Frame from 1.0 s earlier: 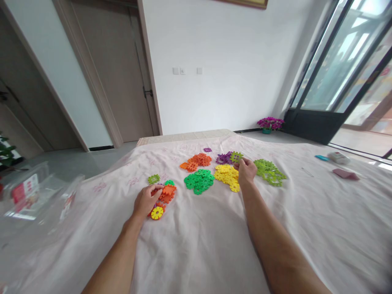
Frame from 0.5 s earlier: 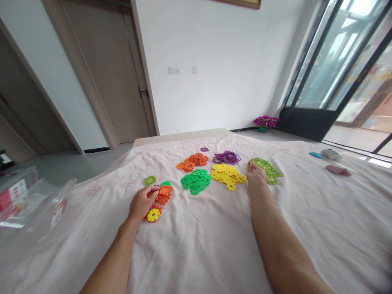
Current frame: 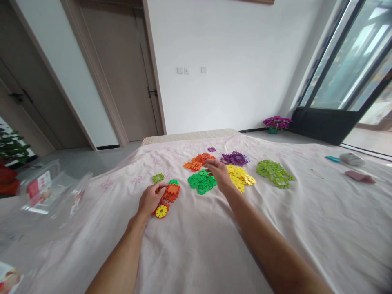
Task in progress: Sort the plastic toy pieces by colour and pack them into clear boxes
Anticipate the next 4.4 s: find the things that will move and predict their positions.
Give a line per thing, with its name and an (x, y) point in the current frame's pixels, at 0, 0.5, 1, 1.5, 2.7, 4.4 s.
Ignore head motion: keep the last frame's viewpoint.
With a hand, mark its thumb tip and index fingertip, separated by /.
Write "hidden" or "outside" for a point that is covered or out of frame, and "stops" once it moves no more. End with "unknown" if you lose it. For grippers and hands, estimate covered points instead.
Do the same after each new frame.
orange plastic toy piece: (173, 189) (172, 192) (185, 174) (196, 164) hidden hidden
left hand: (165, 189)/(168, 186) (166, 190)/(169, 187) (168, 189)/(170, 187) (164, 188)/(168, 185) (166, 189)/(170, 186) (159, 181)/(158, 174)
right hand: (207, 165)/(206, 162) (176, 197)/(177, 195) (191, 173)/(190, 180) (199, 166)/(196, 166) (177, 189)/(170, 183) (188, 183)/(182, 181)

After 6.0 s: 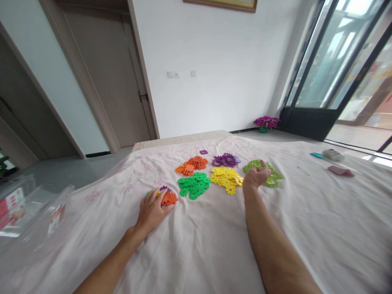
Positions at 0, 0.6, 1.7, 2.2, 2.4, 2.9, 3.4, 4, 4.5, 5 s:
orange plastic gear piece: (171, 198) (170, 194) (174, 194) (172, 196) (171, 190) (185, 171) hidden hidden hidden hidden
orange plastic gear piece: (166, 198) (173, 190) (188, 168) hidden hidden hidden hidden hidden hidden hidden
purple plastic toy piece: (164, 189) (168, 185) (168, 185) (168, 185) (168, 185) (168, 185) (168, 185) (166, 196) (193, 164) (223, 159)
left hand: (171, 204)/(167, 190) (155, 193)/(157, 188) (156, 194)/(160, 190) (156, 194)/(160, 190) (156, 194)/(160, 191) (156, 194)/(160, 190) (162, 195)/(165, 188) (160, 194)/(161, 190) stops
right hand: (256, 167)/(260, 159) (173, 197)/(169, 187) (192, 171)/(190, 167) (170, 202)/(173, 196) (172, 191)/(176, 194) (188, 172)/(188, 168) (172, 194)/(166, 187) (170, 200)/(169, 198) (195, 169)/(194, 168) (223, 159)/(223, 156)

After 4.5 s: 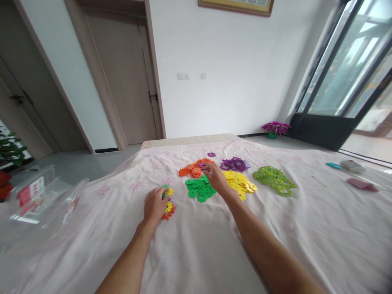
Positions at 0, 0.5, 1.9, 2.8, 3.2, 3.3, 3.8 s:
yellow snowflake disc: (170, 192) (170, 192) (201, 174) hidden hidden hidden hidden
yellow snowflake disc: (168, 207) (168, 207) (168, 207) (168, 207) (164, 214) (164, 212) (221, 174)
purple plastic toy piece: (203, 166) (232, 163) hidden hidden hidden hidden hidden
left hand: (166, 194)/(169, 190) (166, 194)/(169, 190) (165, 197)/(171, 188) (157, 191)/(159, 183) stops
right hand: (205, 171)/(204, 170) (233, 163)/(232, 160) (207, 174)/(203, 173) (175, 205)/(170, 198) (167, 218)/(167, 217) (168, 215)/(168, 215) (224, 170)/(221, 169)

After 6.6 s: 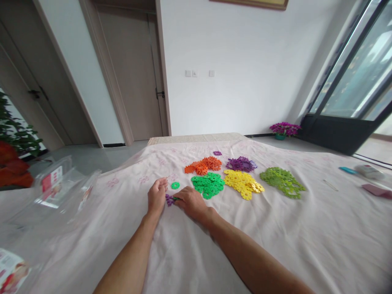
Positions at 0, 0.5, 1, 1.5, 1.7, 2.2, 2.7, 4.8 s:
green snowflake disc: (175, 198) (196, 182) hidden hidden hidden hidden hidden hidden
green snowflake disc: (175, 185) (175, 185) (175, 185) (175, 185) (175, 185) (175, 185) (176, 185) (195, 190)
purple triangular toy piece: (170, 200) (170, 200) (170, 200) (172, 203) (172, 203) (180, 195) (185, 191) (240, 161)
left hand: (164, 185)/(167, 179) (165, 188)/(168, 182) (165, 188)/(168, 182) (165, 188)/(169, 183) (164, 188)/(169, 183) (165, 188)/(169, 183) (169, 193)/(176, 191) (195, 199)/(196, 186)
right hand: (175, 202)/(173, 200) (196, 181)/(195, 180) (191, 187)/(189, 187) (176, 209)/(175, 207) (177, 207)/(176, 206) (187, 197)/(181, 191) (192, 192)/(187, 188) (240, 161)/(241, 165)

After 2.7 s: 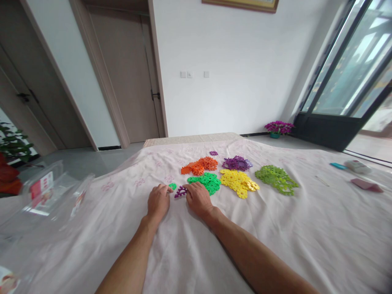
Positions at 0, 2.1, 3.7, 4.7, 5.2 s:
green snowflake disc: (172, 186) (191, 191) hidden hidden hidden
purple triangular toy piece: (181, 192) (234, 161) hidden hidden hidden
left hand: (165, 194)/(172, 192) (191, 200)/(192, 187) (191, 201)/(193, 188) (188, 199)/(191, 187) (188, 200)/(191, 188)
right hand: (188, 193)/(183, 189) (235, 160)/(236, 165) unknown

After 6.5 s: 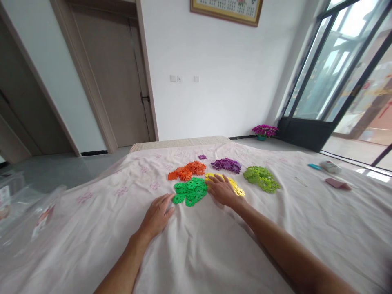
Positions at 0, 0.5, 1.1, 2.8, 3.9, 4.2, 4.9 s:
right hand: (209, 187)/(205, 181) (210, 186)/(208, 181) (194, 188)/(192, 186) unknown

